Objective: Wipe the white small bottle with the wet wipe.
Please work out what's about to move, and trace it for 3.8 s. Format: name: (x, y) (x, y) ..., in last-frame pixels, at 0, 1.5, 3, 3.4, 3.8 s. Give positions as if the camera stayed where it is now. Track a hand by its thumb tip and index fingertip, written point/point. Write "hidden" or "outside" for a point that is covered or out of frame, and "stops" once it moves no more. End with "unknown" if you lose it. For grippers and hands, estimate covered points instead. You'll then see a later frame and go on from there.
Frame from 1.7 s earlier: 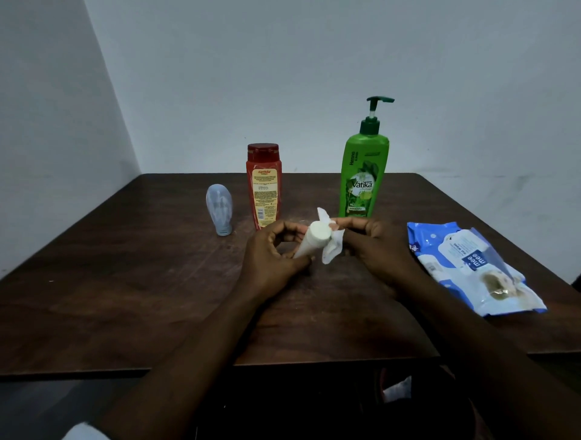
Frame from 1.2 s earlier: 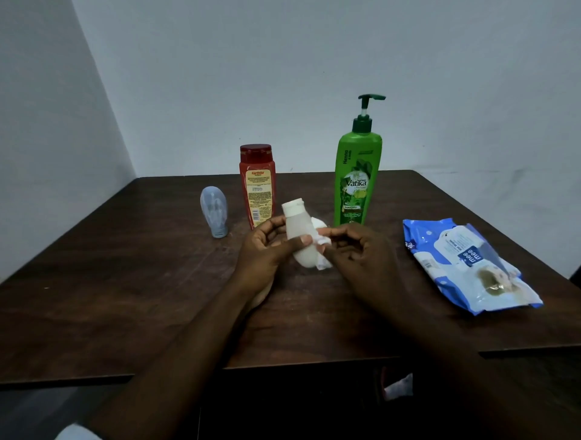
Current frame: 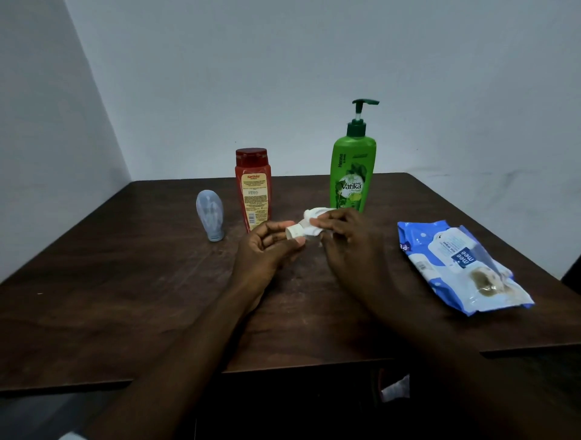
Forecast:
small white bottle: (307, 227) (304, 211) (302, 209) stops
white wet wipe: (316, 217) (313, 229) (316, 225) stops
left hand: (300, 244)/(294, 227) (304, 236)/(297, 224) (303, 230)/(284, 210) (295, 229)/(291, 219) (300, 229)/(291, 218)
right hand: (329, 231)/(317, 216) (314, 233)/(316, 229) (320, 226)/(321, 219) (311, 229)/(316, 223) (314, 226)/(318, 219)

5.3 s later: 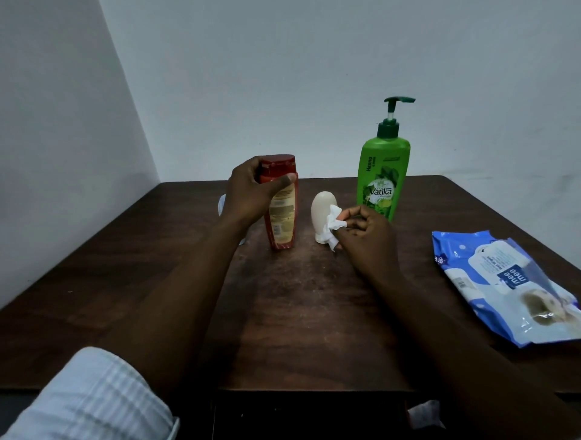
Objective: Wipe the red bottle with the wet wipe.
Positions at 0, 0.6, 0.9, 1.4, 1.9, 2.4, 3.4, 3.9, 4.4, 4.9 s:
white wet wipe: (333, 226) (332, 224) (330, 217) (302, 213) (307, 263) (317, 301) (286, 244) (300, 320) (276, 253) (269, 224)
red bottle: (280, 203) (299, 252) (300, 254) (300, 254) (299, 254) (300, 254) (299, 253) (302, 252) (299, 254) (302, 259)
left hand: (290, 175)/(280, 162) (301, 202)/(306, 203) (267, 194)/(310, 206) (273, 199)/(307, 203) (271, 202)/(304, 197) (273, 201)/(303, 196) (272, 202)/(311, 207) (275, 197)/(303, 197) (245, 200)/(310, 208) (244, 202)/(304, 201)
right hand: (337, 231)/(340, 223) (339, 221)/(338, 209) (345, 204)/(330, 203) (312, 209)/(301, 202) (316, 270)/(308, 256) (324, 314)/(313, 299) (296, 244)/(286, 235) (301, 328)/(297, 321) (287, 256)/(276, 250) (274, 220)/(269, 220)

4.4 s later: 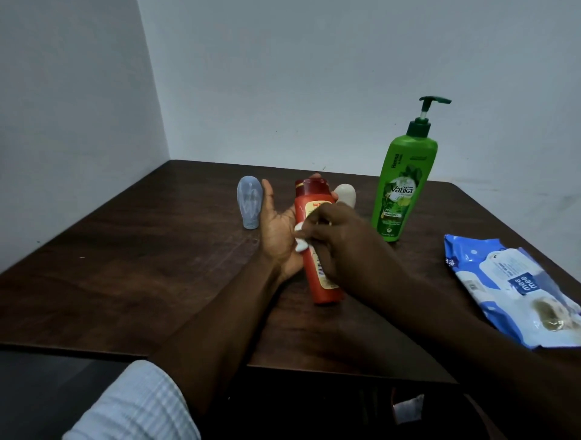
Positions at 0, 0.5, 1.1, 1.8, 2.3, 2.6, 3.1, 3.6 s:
white wet wipe: (300, 238) (296, 208) (313, 294) (349, 287) (331, 297) (312, 299) (358, 283) (336, 211)
left hand: (272, 182)/(334, 197) (271, 184)/(330, 190) (299, 187)/(330, 186) (295, 189)/(325, 186) (292, 190)/(323, 189) (291, 193)/(331, 201) (293, 189)/(326, 189) (309, 177)/(340, 183)
right hand: (312, 242)/(300, 235) (303, 205)/(295, 205) (316, 302)/(313, 294) (356, 293)/(348, 283) (341, 306)/(331, 295) (321, 309)/(312, 305) (368, 280)/(362, 273) (342, 217)/(341, 204)

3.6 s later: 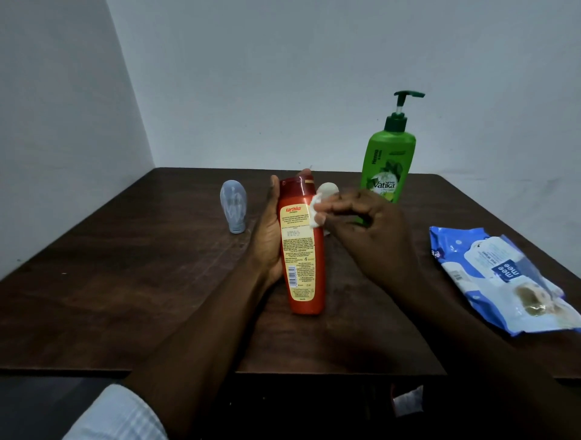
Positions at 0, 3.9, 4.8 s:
white wet wipe: (315, 211) (275, 283) (316, 265)
red bottle: (300, 247) (286, 236) (286, 236)
left hand: (287, 178)/(320, 182) (271, 188)/(295, 182) (258, 203)/(291, 203)
right hand: (321, 216)/(320, 204) (283, 291)/(276, 287) (319, 267)/(322, 245)

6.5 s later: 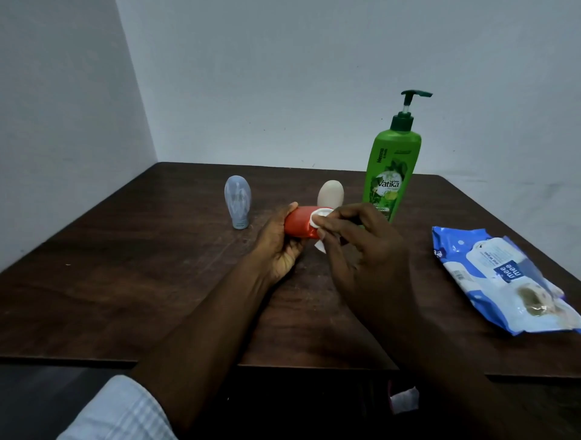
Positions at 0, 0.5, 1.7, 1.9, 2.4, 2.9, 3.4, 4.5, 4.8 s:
white wet wipe: (320, 220) (341, 240) (312, 237) (308, 265) (337, 242) (317, 251) (338, 239) (357, 240) (332, 250)
left hand: (300, 206)/(303, 216) (302, 206)/(304, 216) (304, 204)/(303, 219) (305, 204)/(311, 222) (302, 206)/(306, 217) (300, 202)/(302, 218) (300, 204)/(302, 215) (299, 198)/(303, 208) (296, 192)/(300, 201)
right hand: (328, 230)/(325, 214) (350, 245)/(342, 232) (322, 245)/(316, 231) (316, 272)/(312, 255) (336, 241)/(331, 220) (319, 252)/(304, 241) (334, 239)/(331, 222) (364, 239)/(356, 220) (337, 253)/(331, 236)

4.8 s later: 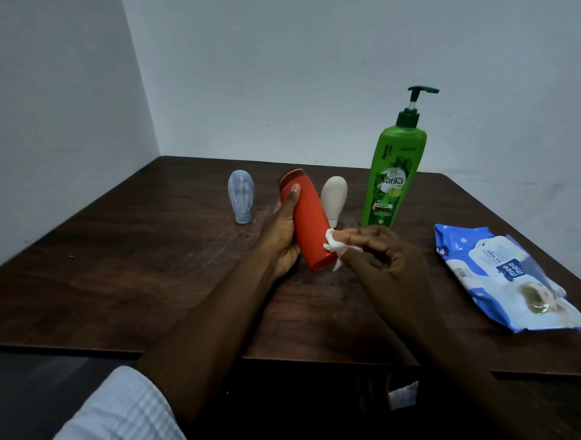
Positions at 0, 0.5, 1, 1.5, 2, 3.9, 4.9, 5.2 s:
white wet wipe: (336, 246) (333, 180) (350, 167) (365, 169) (350, 172) (342, 170) (349, 173) (358, 170)
red bottle: (308, 220) (315, 219) (323, 218) (334, 221) (336, 222) (333, 227) stops
left hand: (300, 188)/(303, 197) (312, 183)/(319, 179) (351, 217)/(322, 171) (364, 230)/(335, 174) (363, 233)/(339, 173) (320, 222)/(332, 214) (341, 231)/(346, 206) (333, 228)/(343, 206)
right hand: (341, 248)/(335, 231) (331, 181)/(332, 167) (345, 174)/(350, 157) (360, 175)/(367, 161) (343, 161)/(345, 157) (362, 175)/(358, 160) (352, 171)/(350, 163) (363, 168)/(363, 160)

